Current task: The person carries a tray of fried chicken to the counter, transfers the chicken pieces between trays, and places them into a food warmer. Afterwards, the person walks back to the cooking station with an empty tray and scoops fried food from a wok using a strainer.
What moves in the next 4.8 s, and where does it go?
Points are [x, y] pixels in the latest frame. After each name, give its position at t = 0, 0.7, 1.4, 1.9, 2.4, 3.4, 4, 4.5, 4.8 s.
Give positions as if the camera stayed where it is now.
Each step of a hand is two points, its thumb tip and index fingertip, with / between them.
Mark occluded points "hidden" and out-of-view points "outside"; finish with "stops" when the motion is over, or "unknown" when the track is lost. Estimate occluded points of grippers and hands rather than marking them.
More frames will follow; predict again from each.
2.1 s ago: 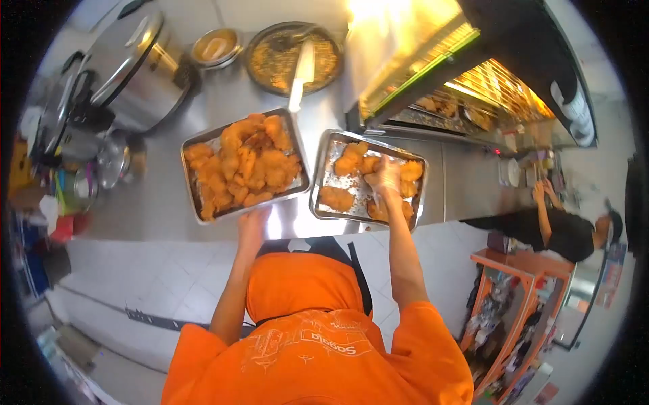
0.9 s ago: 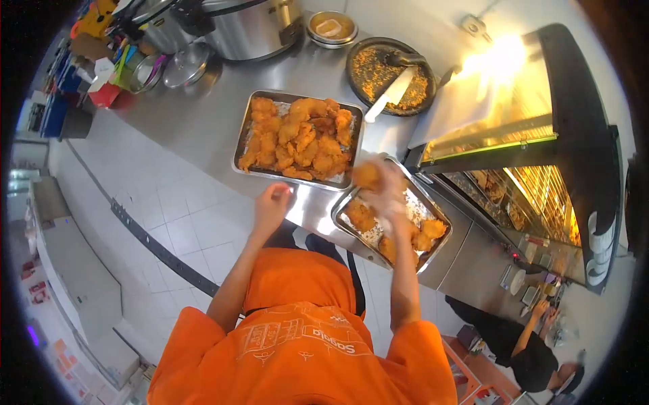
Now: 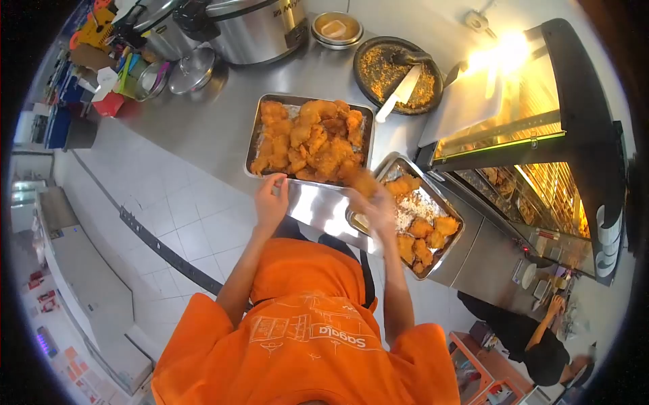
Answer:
long fried chicken piece: [403, 186] [409, 184] [291, 156] [304, 162] stops
fried chicken piece: [406, 248] [406, 248] [406, 248] [406, 248] [412, 227] [414, 225] [251, 154] [265, 153] [265, 153]
left hand: [286, 179]/[285, 173] [268, 177]/[267, 172] [271, 149]/[267, 140] [288, 155]/[283, 149] [259, 162]/[257, 159] [248, 167]/[247, 164] [227, 153]/[227, 149] [247, 129]/[240, 123] [257, 126]/[250, 124]
right hand: [352, 191]/[358, 177] [396, 180]/[404, 186] [303, 149]/[314, 138] [397, 240]/[427, 233] [398, 232]/[418, 227] [427, 219]/[430, 214] [251, 153]/[237, 145] [400, 197]/[400, 189] [429, 226]/[449, 224]

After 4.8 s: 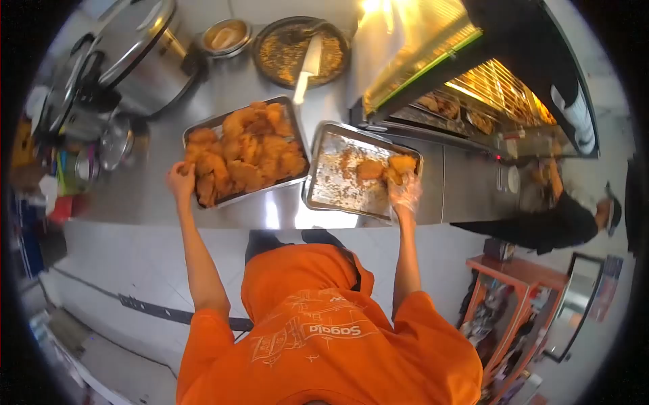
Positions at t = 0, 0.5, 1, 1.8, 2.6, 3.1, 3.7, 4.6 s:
steel tray piled with fried chicken: [246, 152] [246, 152] [246, 152] [246, 152] [246, 152] [246, 152] [246, 152] [226, 164]
fried chicken piece: [370, 170] [369, 170] [366, 174] [251, 164] [244, 174] hidden hidden hidden
golden fried chicken piece: [403, 164] [403, 164] [403, 164] [403, 164] [371, 153] [261, 178] [233, 173] hidden
left hand: [192, 162]/[185, 163] [202, 155]/[194, 149] [226, 159]/[222, 147] [218, 189]/[212, 180] [220, 236]/[214, 230] [244, 181]/[241, 173] [201, 79]/[183, 65] [170, 186]/[178, 183]
right hand: [391, 177]/[409, 166] [356, 173]/[384, 155] [360, 175]/[376, 164] [253, 153]/[256, 131] [366, 154]/[366, 139] [269, 187]/[271, 169] [296, 78]/[299, 75] [259, 140]/[274, 142]

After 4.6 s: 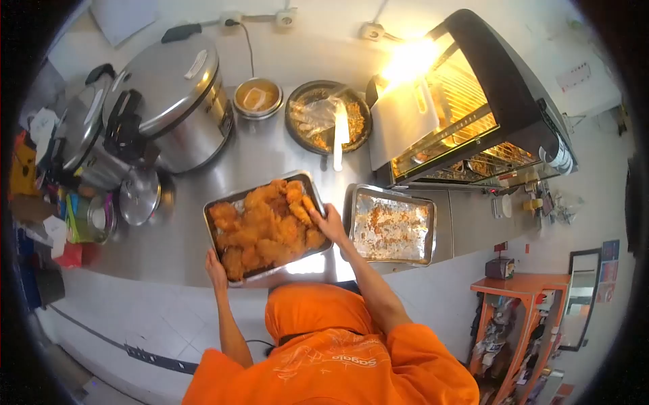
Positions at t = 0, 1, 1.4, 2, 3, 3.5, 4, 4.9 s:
steel tray piled with fried chicken: [268, 227] [476, 224] [475, 185] [494, 153] [483, 141] [486, 130] stops
foil-lined steel tray with crumbs: [390, 226] [390, 226] [390, 226] [390, 226] [390, 226] [390, 226] [389, 234] [380, 261]
sliding glass door of food warmer: hidden hidden [513, 167] [513, 167] [513, 167] [513, 167] [521, 170] [470, 159]
left hand: [209, 247]/[214, 244] [466, 284]/[462, 287] [503, 241]/[498, 247] [502, 167]/[498, 169] [500, 161]/[483, 145] [367, 233]/[358, 230] [350, 247]/[343, 247] [363, 305]/[359, 309]
right hand: [311, 207]/[319, 207] [513, 174]/[508, 171] [498, 120]/[499, 106] [527, 149]/[522, 146] [514, 122]/[521, 113] [508, 145]/[513, 128] [510, 182]/[509, 181] [460, 185]/[466, 175]

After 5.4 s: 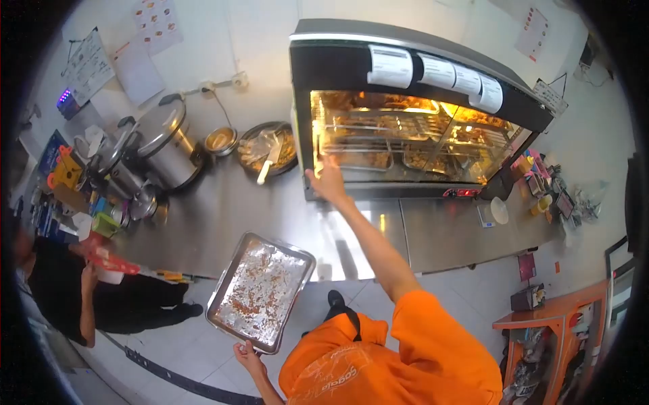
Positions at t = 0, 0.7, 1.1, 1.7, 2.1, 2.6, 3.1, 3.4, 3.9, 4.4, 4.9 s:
foil-lined steel tray with crumbs: [261, 293] [238, 351] [228, 370] outside [187, 399] outside [111, 396] [78, 367] [72, 364] hidden hidden
left hand: [247, 338]/[241, 340] [247, 388]/[246, 393] outside outside outside outside outside [85, 384]/[87, 387] unknown
right hand: [308, 168]/[319, 154] [237, 199]/[234, 182] [251, 316]/[256, 312] [327, 361]/[333, 355] [237, 351]/[239, 348] [125, 403]/[126, 400] [125, 359]/[128, 355] [121, 354]/[126, 353] [66, 325]/[68, 324] [64, 334]/[66, 332] unknown

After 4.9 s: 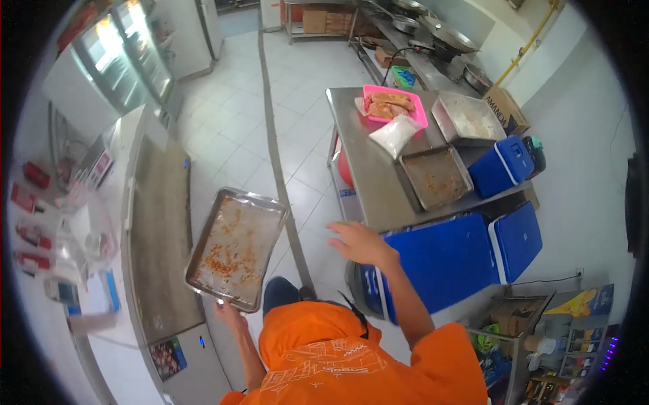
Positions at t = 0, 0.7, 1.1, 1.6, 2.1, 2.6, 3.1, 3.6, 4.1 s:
foil-lined steel tray with crumbs: [236, 248] [280, 42] [299, 20] [347, 3] [388, 4] [403, 4] [407, 4] [408, 2] [401, 3]
small mesh skimmer with thin handle: hidden hidden [407, 22] [407, 22] [415, 18] [405, 1] [408, 5] [411, 14] [424, 1]
left hand: [226, 293]/[219, 288] [249, 65]/[248, 64] [274, 21]/[272, 24] outside outside outside outside outside outside
right hand: [332, 239]/[331, 225] [350, 107]/[355, 112] [360, 50]/[362, 52] [396, 18]/[397, 23] [404, 18]/[405, 21] [394, 2]/[397, 4] [396, 6]/[398, 9] [395, 13]/[399, 15] [405, 2]/[409, 4]

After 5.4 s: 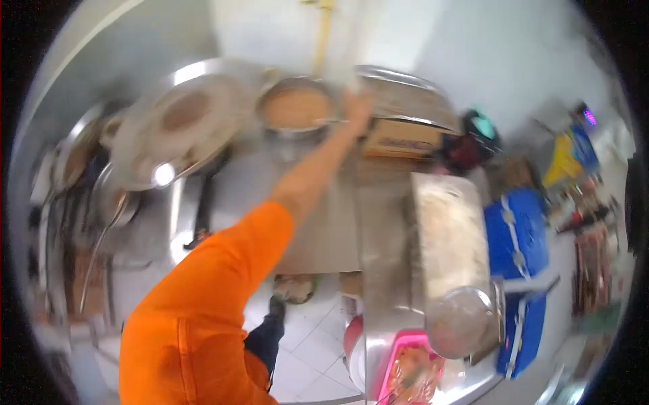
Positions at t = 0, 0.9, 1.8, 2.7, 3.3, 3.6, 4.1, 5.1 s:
foil-lined steel tray with crumbs: [406, 99] [381, 93] [381, 93] [381, 93] [381, 93] hidden hidden hidden
large mesh strainer with thick steel handle: [117, 194] [117, 194] [102, 176] [97, 184] [113, 194] stops
small mesh skimmer with thin handle: [459, 322] [129, 125] [55, 152] [75, 195] [54, 151] [46, 173] [45, 171] [49, 155]
left hand: [366, 92]/[356, 91] [90, 278]/[105, 275] [78, 266]/[81, 267] [78, 272]/[78, 267] [64, 254]/[73, 253] [90, 298]/[95, 297] [86, 292]/[91, 291] [87, 234]/[88, 235]
right hand: [389, 403]/[394, 391] [172, 143]/[177, 145] [89, 173]/[99, 161] [111, 246]/[111, 233] [76, 150]/[78, 143] [59, 167]/[65, 164] [61, 168]/[65, 167] [65, 157]/[69, 154]

